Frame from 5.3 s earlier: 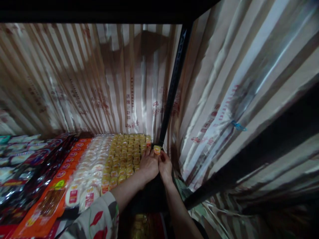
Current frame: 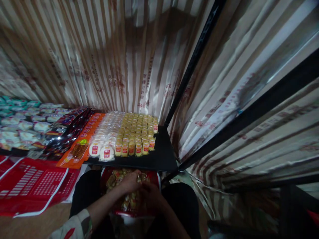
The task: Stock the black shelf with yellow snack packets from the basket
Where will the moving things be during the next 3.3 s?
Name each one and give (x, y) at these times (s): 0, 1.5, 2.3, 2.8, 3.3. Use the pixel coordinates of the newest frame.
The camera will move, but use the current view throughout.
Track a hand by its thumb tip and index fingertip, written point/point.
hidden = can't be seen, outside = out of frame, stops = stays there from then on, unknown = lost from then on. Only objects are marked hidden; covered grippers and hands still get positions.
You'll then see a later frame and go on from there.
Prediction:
yellow snack packet: (140, 180) (159, 132) (156, 129) stops
left hand: (140, 185)/(141, 176) (158, 130)/(161, 131) (158, 129)/(157, 131) (162, 134)/(163, 134) (167, 164)/(169, 158)
right hand: (139, 190)/(136, 187) (160, 133)/(160, 132) (158, 133)/(158, 129) (159, 135)/(160, 131) unknown

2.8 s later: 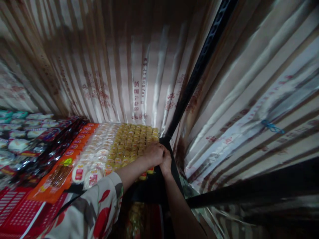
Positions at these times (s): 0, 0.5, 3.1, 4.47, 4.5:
left hand: (162, 154)/(163, 153) (168, 200)/(171, 189) unknown

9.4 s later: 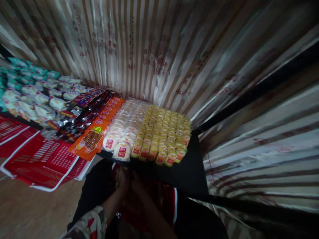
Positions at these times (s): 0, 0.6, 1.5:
yellow snack packet: hidden (136, 186) (196, 184)
left hand: (126, 170)/(125, 168) (130, 190)/(134, 182) (192, 196)/(195, 188)
right hand: (127, 173)/(127, 169) (141, 196)/(139, 181) (193, 191)/(191, 180)

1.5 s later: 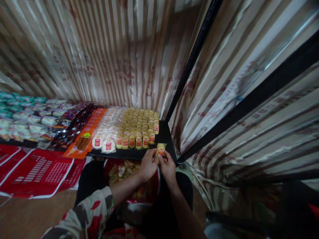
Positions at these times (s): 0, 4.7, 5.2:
yellow snack packet: (160, 149) (156, 131) (156, 131)
left hand: (157, 156)/(159, 151) (127, 176)/(132, 174) (134, 177)/(137, 173)
right hand: (159, 155)/(161, 151) (127, 171)/(128, 170) (142, 173)/(139, 169)

